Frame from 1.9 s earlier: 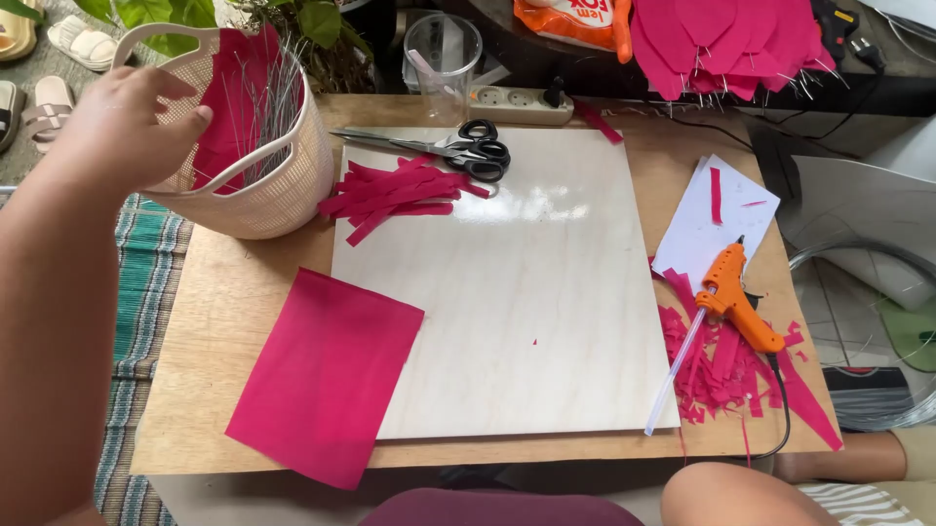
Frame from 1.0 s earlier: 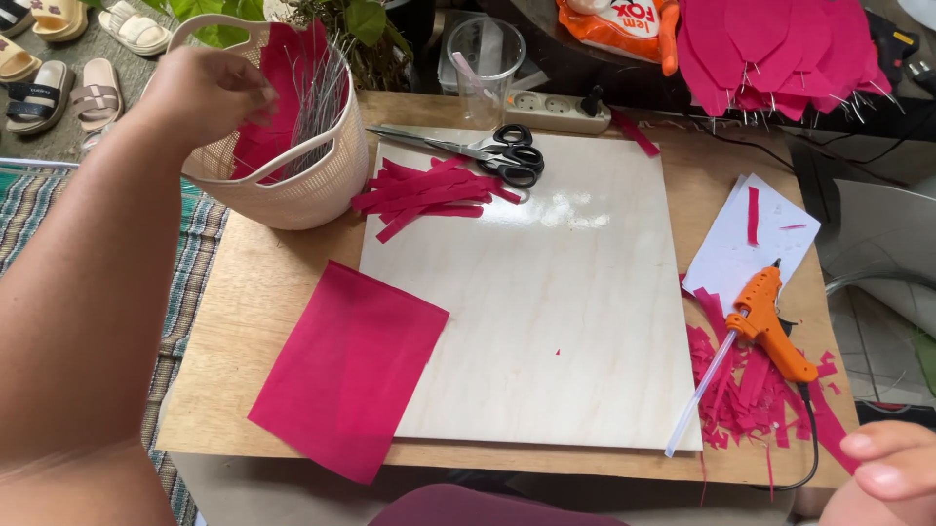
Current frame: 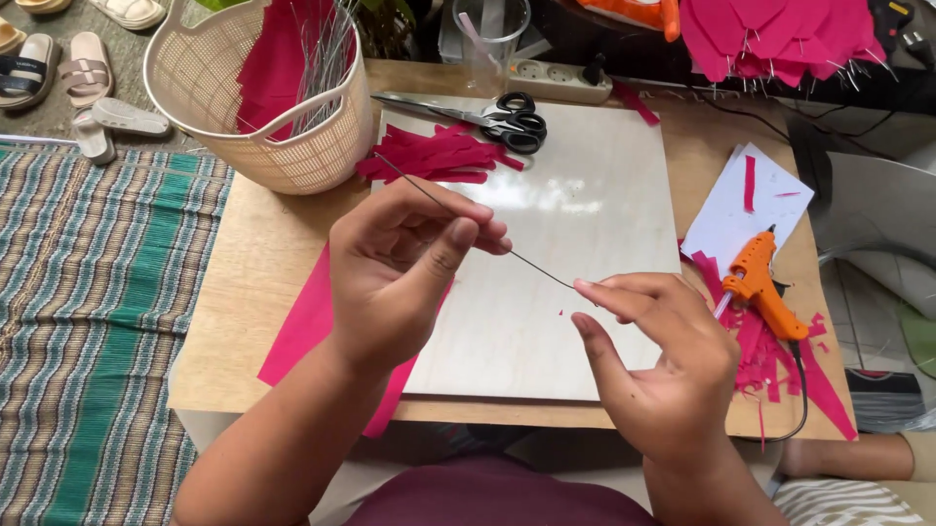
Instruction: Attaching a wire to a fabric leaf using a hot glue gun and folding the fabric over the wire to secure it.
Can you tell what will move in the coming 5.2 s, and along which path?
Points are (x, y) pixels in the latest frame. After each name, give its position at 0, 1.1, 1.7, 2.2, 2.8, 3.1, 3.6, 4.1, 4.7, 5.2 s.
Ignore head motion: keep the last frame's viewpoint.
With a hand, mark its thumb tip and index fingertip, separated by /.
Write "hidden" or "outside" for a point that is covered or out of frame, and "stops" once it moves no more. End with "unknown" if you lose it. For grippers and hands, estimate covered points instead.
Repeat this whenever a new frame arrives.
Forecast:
thin metal wire: (480, 234) (484, 246) (486, 249) (482, 236) (482, 245) (474, 253) (472, 254) (479, 265) (511, 263) (517, 269)
left hand: (476, 232)/(477, 218) (458, 231)/(452, 221) (458, 231)/(456, 225) (444, 214)/(448, 207) (447, 228)/(448, 220) (441, 240)/(439, 229) (428, 225)/(435, 217) (434, 223)/(441, 218) stops
right hand: (577, 323)/(583, 292) (594, 318)/(595, 301) (596, 317)/(583, 300) (597, 314)/(608, 294) (600, 310)/(622, 305) (607, 303)/(629, 312) (591, 331)/(606, 333) (590, 372)/(589, 371) (660, 318)/(665, 336) (640, 339)/(667, 338)

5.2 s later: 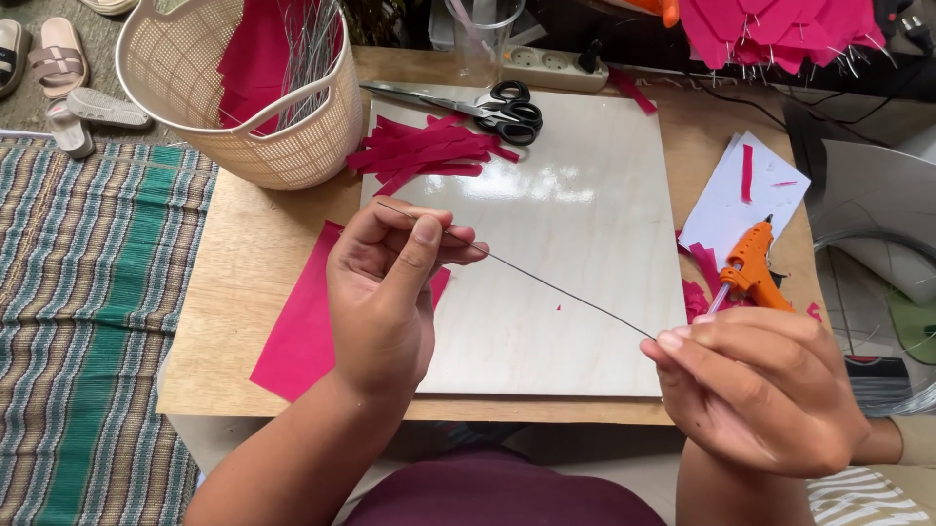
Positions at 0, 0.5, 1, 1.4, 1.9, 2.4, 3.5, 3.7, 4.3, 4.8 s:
thin metal wire: (515, 267) (527, 272) (534, 280) (542, 296) (541, 306) (540, 305) (557, 315) (557, 316) (560, 321) (552, 320)
left hand: (429, 227)/(437, 223) (432, 228)/(445, 225) (451, 241)/(464, 236) (486, 282)/(530, 284) (438, 302)/(504, 300) (440, 292)/(503, 299) (466, 290)/(476, 281) (462, 291)/(475, 285) (458, 314)/(470, 303) (478, 300)/(487, 292)
right hand: (641, 337)/(669, 336) (654, 333)/(672, 341) (660, 333)/(683, 337) (657, 343)/(679, 349) (652, 343)/(664, 343) (655, 340)/(667, 339) (598, 326)/(600, 314) (606, 329)/(607, 315) (608, 327)/(610, 319) (606, 338)/(574, 319)

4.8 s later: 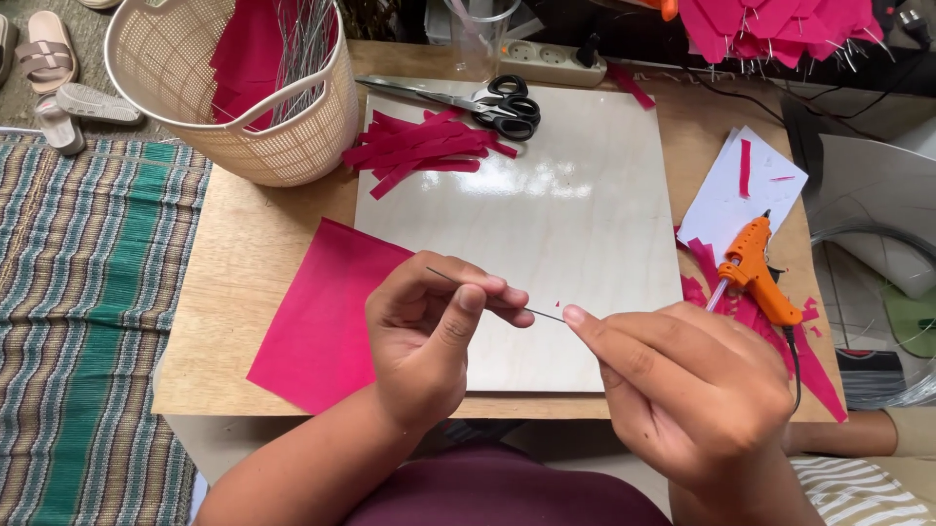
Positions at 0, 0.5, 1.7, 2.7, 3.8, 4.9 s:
thin metal wire: (557, 319) (560, 330) (532, 316) (518, 333) (618, 222) (615, 229)
left hand: (482, 298)/(491, 290) (485, 299)/(494, 294) (416, 304)/(434, 292) (401, 300)/(418, 291) outside unknown
right hand: (612, 337)/(579, 317) (619, 352)/(582, 328) (676, 322)/(689, 310) (697, 372)/(694, 369) (684, 270)/(689, 260) (664, 285)/(667, 277)

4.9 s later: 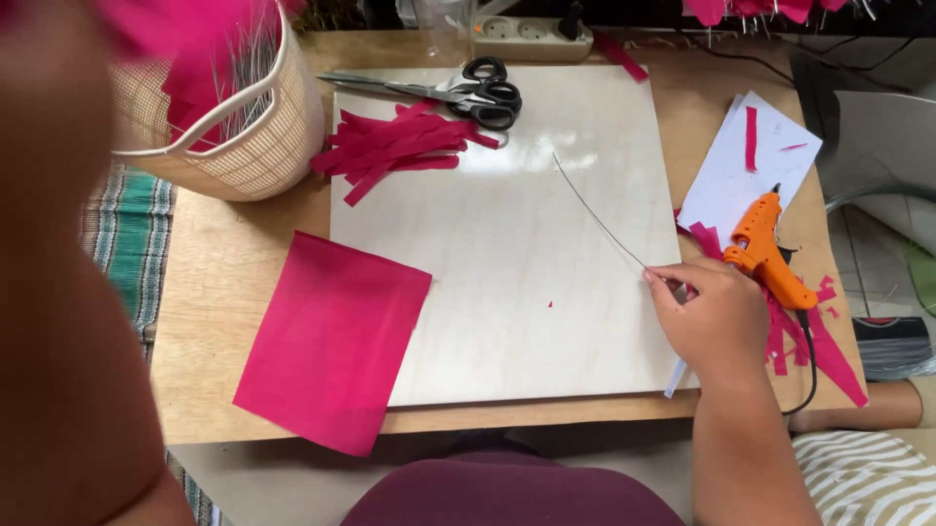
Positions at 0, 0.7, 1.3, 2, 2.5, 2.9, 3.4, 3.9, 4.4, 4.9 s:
thin metal wire: (600, 222) (605, 215) (605, 215) (605, 215) (605, 215) (605, 215) (583, 238) (541, 315) (520, 322) (521, 324)
pink fabric leaf: hidden (433, 347) (404, 311) (463, 322) (508, 313) (505, 300) (510, 297) (511, 297) (510, 289) (509, 288)
rectangular pink fabric sheet: (335, 339) (335, 339) (284, 326) stops
right hand: (657, 280)/(659, 270) (588, 326)/(562, 310) (563, 327)/(566, 316) (669, 310)/(674, 305) (784, 328)/(771, 303) (683, 286)/(692, 264) (652, 278)/(644, 286) (610, 351)/(602, 362) (573, 353)/(572, 359) (563, 359)/(563, 359)

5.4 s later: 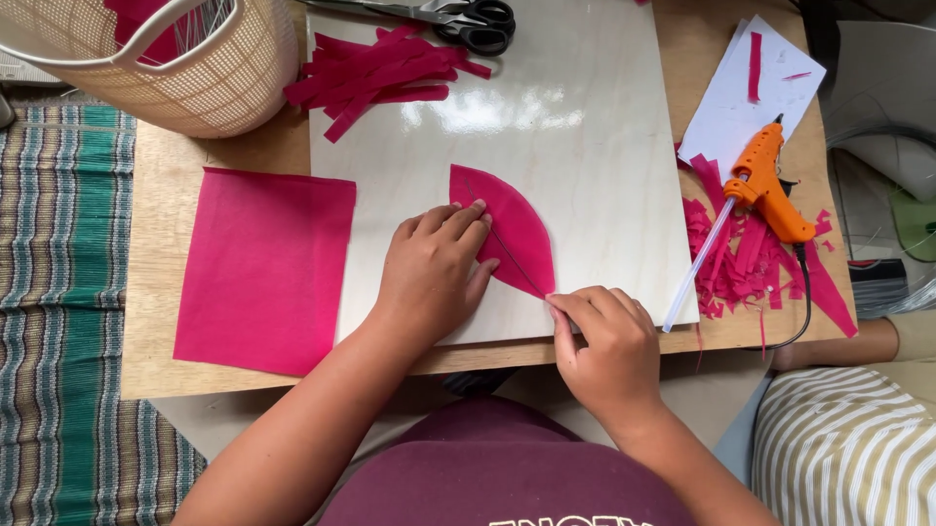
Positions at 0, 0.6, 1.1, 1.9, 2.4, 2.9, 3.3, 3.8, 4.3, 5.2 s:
orange hot glue gun: (762, 180) (762, 180) (762, 180) (762, 180) (762, 180) (773, 181) (811, 167) (701, 194) (547, 184) (534, 180)
left hand: (493, 263)/(487, 221) (500, 264)/(487, 219) (515, 273)/(490, 218) (522, 282)/(488, 218) (521, 281)/(491, 224) (524, 282)/(492, 227) (523, 286)/(491, 230) (522, 282)/(489, 229) (527, 286)/(494, 229) (528, 290)/(494, 232)
right hand: (555, 305)/(554, 305) (559, 308)/(555, 307) (551, 319)/(548, 311) (629, 303)/(631, 262) (775, 253)/(810, 196) (780, 225)/(797, 188) (799, 211)/(836, 167) (698, 221)/(688, 211) (555, 192)/(567, 231) (544, 191)/(568, 229)

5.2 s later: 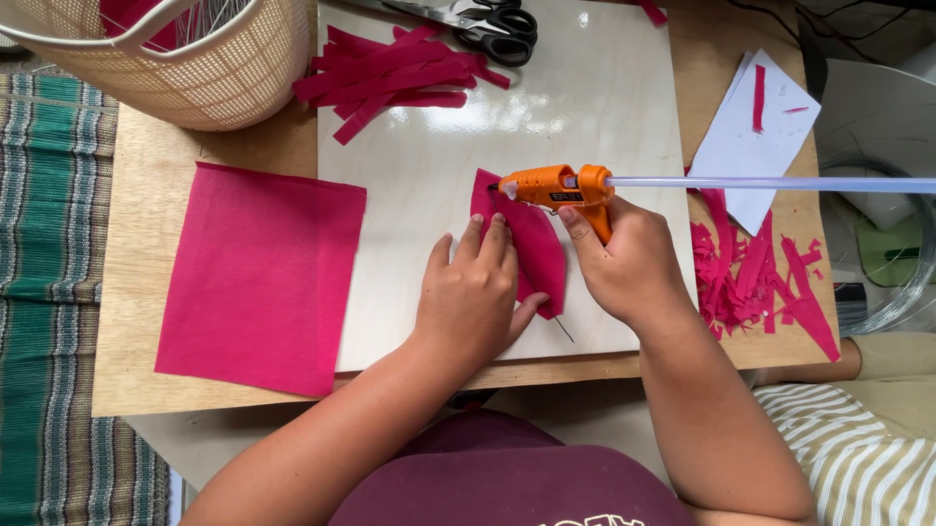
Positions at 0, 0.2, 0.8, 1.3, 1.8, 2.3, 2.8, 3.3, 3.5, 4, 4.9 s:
orange hot glue gun: (567, 190) (567, 190) (564, 189) (569, 190) (557, 197) (659, 161) (764, 186) (769, 196) stops
narrow pink fabric strip: hidden hidden hidden hidden hidden hidden hidden hidden hidden (410, 82) (559, 305)
left hand: (534, 295)/(504, 235) (534, 295)/(504, 236) (534, 295)/(504, 236) (535, 294)/(504, 237) (534, 294)/(506, 235) (539, 287)/(503, 229) (539, 289)/(505, 231) (535, 295)/(503, 237) (532, 296)/(500, 238) (532, 297)/(501, 241) (512, 281)/(503, 233)
right hand: (566, 199)/(584, 239) (567, 200)/(585, 241) (564, 202)/(588, 242) (570, 200)/(591, 242) (554, 223)/(590, 241) (676, 212)/(688, 146) (780, 221)/(802, 178) (601, 124)/(591, 91) (489, 85)/(491, 71) (467, 84)/(465, 78) (569, 234)/(556, 232)

